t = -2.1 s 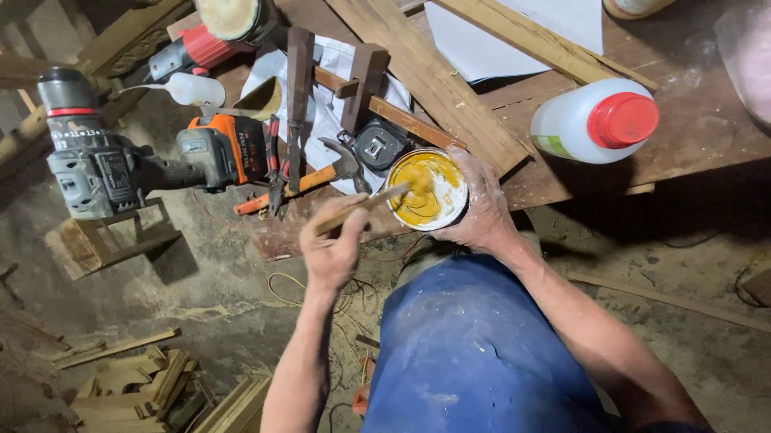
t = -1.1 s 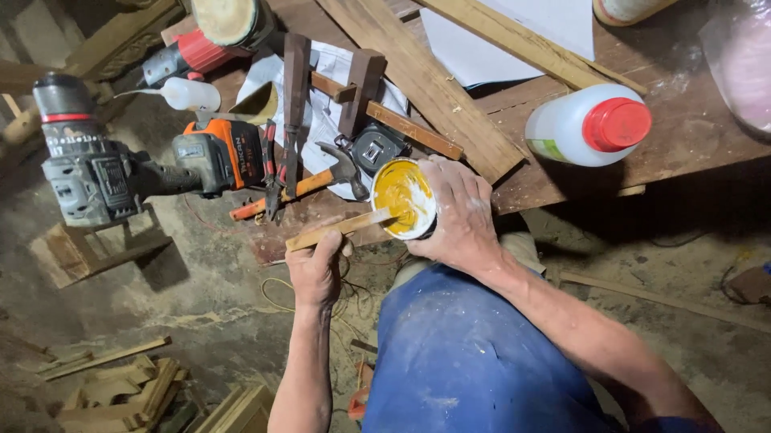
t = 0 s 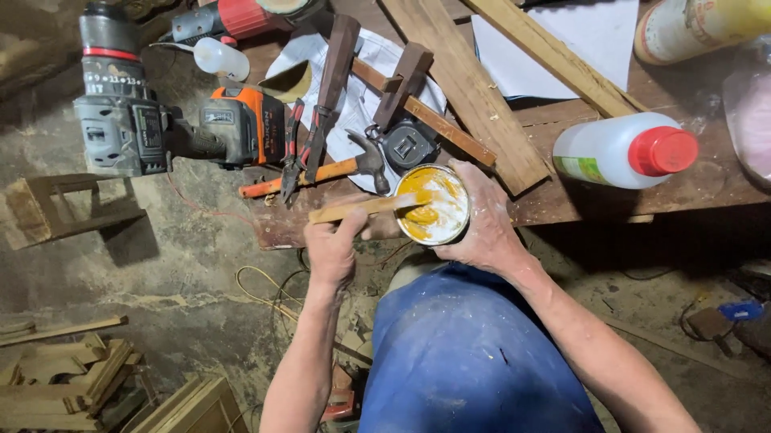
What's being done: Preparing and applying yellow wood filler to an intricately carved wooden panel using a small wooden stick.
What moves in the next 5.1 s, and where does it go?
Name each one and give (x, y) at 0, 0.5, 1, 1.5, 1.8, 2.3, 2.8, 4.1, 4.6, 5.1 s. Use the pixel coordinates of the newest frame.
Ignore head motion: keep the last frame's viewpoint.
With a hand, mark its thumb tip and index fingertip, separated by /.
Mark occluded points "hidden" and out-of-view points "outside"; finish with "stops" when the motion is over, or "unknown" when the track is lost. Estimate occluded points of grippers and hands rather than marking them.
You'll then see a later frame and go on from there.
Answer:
orange tin can topped with yellow filler: (432, 206) (455, 208) stops
small flat wooden stick: (365, 208) (392, 235) (433, 262) (441, 258) (446, 264) (436, 245) (416, 234) (418, 238) (411, 214) (397, 220)
left hand: (361, 207)/(363, 195) (401, 238)/(408, 226) (424, 294)/(441, 270) (435, 275)/(448, 256) (447, 279)/(455, 259) (433, 256)/(444, 242) (414, 240)/(425, 228) (422, 242)/(422, 231) (416, 219)/(418, 209) (394, 225)/(403, 216)
right hand: (427, 243)/(453, 163) (441, 246)/(480, 168) stops

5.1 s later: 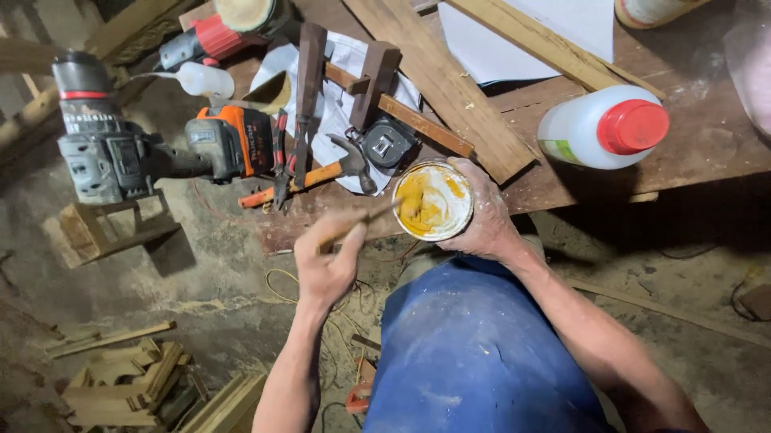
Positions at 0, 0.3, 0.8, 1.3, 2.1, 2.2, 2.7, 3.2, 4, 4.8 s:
orange tin can topped with yellow filler: (434, 200) (434, 200) (433, 200) (436, 199) (431, 201) (433, 201) (436, 202) (434, 201) (424, 213) (290, 387)
small flat wooden stick: (366, 220) (371, 212) (409, 255) (399, 248) (400, 263) (412, 245) (398, 263) (388, 237) (389, 294) outside
left hand: (365, 225)/(371, 216) (368, 215)/(372, 204) (410, 257)/(421, 250) (391, 282)/(405, 242) (400, 296)/(408, 262) (404, 301)/(422, 240) (395, 304)/(405, 259) (389, 239)/(390, 235) (397, 323)/(410, 279) outside
right hand: (427, 243)/(454, 163) (423, 244)/(453, 163) (429, 247)/(456, 164) (426, 244)/(457, 162) (426, 243)/(454, 165) (426, 244)/(454, 164) (427, 243)/(456, 163) (427, 242)/(455, 163) (413, 260)/(444, 169) (327, 414)/(275, 365)

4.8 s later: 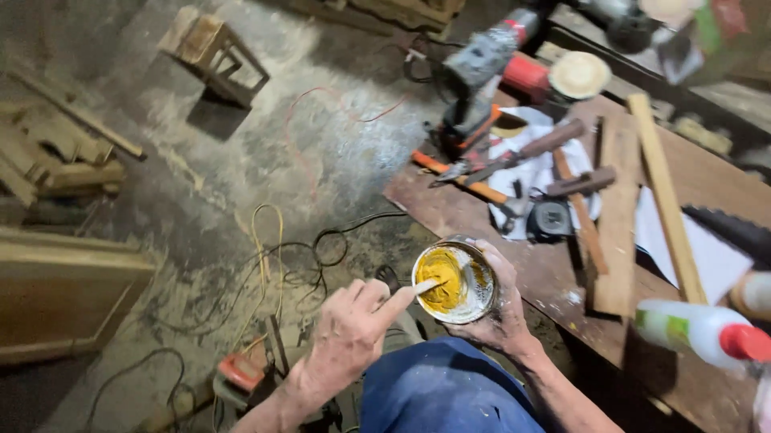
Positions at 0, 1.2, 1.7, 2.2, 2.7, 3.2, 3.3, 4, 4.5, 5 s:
orange tin can topped with yellow filler: (455, 279) (293, 90) (310, 4) outside outside outside outside outside stops
small flat wooden stick: (410, 293) outside outside outside outside outside outside outside outside outside
left hand: (380, 303)/(414, 284) outside outside outside outside outside outside outside outside outside
right hand: (443, 321)/(487, 255) (215, 33)/outside outside outside outside outside outside outside outside outside

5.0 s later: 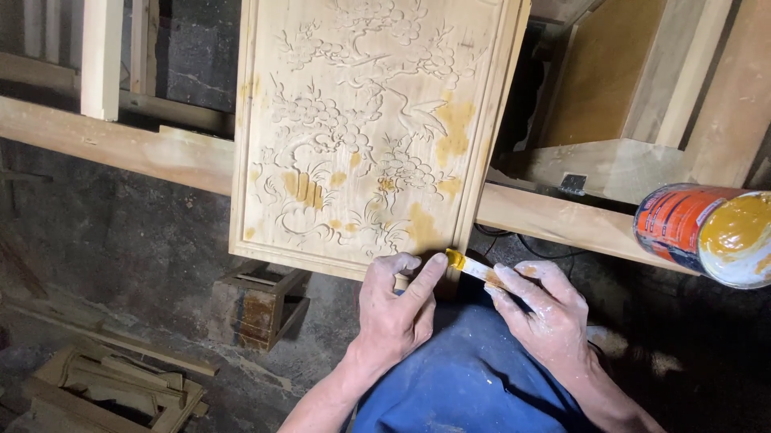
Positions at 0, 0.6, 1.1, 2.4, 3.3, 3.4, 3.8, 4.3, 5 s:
small flat wooden stick: (485, 274) (515, 257) (562, 209) (561, 214) (560, 214) (560, 214) (560, 213) (566, 214) (582, 209)
left hand: (419, 280)/(438, 257) (407, 305)/(411, 281) (379, 296)/(387, 274) (401, 275)/(398, 241) (410, 266)/(406, 233) (427, 264)/(441, 259) (424, 270)/(447, 244) (431, 311)/(434, 278) (329, 234)/(315, 207)
right hand: (496, 285)/(501, 268) (519, 270)/(525, 254) (554, 226)/(542, 239) (560, 229)/(539, 243) (560, 227)/(538, 243) (559, 226)/(540, 241) (558, 227)/(535, 242) (563, 227)/(553, 254) (579, 225)/(567, 254)

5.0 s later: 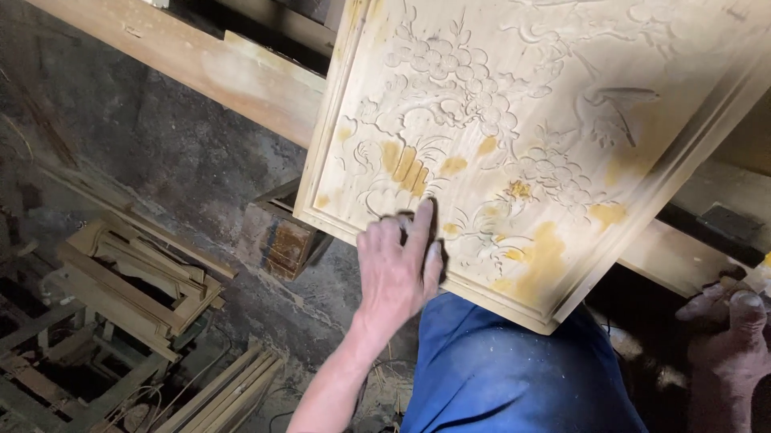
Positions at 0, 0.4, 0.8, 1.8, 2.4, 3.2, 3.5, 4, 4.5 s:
left hand: (436, 242)/(423, 201) (443, 233)/(425, 194) (475, 275)/(483, 245) (437, 233)/(429, 198) (462, 234)/(434, 198) (515, 292)/(512, 258) (511, 285)/(502, 233) (488, 226)/(460, 173) (497, 237)/(458, 175)
right hand: (744, 294)/(705, 319) (742, 298)/(708, 294) (747, 295)/(697, 304) (721, 282)/(717, 312) (719, 291)/(690, 314) (745, 297)/(708, 293) (738, 296)/(712, 284) (750, 287)/(680, 321) (739, 298)/(713, 294)

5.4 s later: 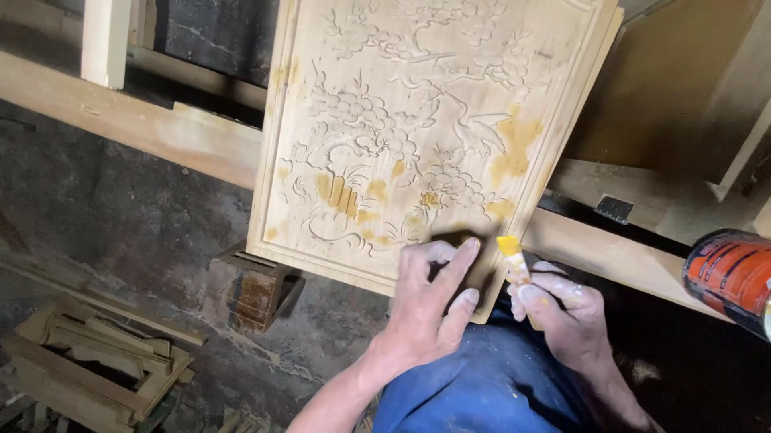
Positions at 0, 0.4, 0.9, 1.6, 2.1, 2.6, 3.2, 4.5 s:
small flat wooden stick: (519, 274) (488, 286) (492, 284) (602, 227) (611, 229) (611, 230) (618, 237) hidden
left hand: (469, 290)/(470, 245) (428, 290)/(444, 257) (430, 304)/(454, 278) (332, 297)/(322, 267) (348, 282)/(324, 254) (330, 276)/(330, 250) (322, 271)/(317, 246) (335, 277)/(327, 254)
right hand: (524, 289)/(517, 317) (506, 301)/(513, 281) (512, 293)/(514, 276) (590, 250)/(584, 254) (594, 245)/(600, 231) (598, 247)/(592, 249) (607, 246)/(593, 263) (607, 247)/(594, 268)

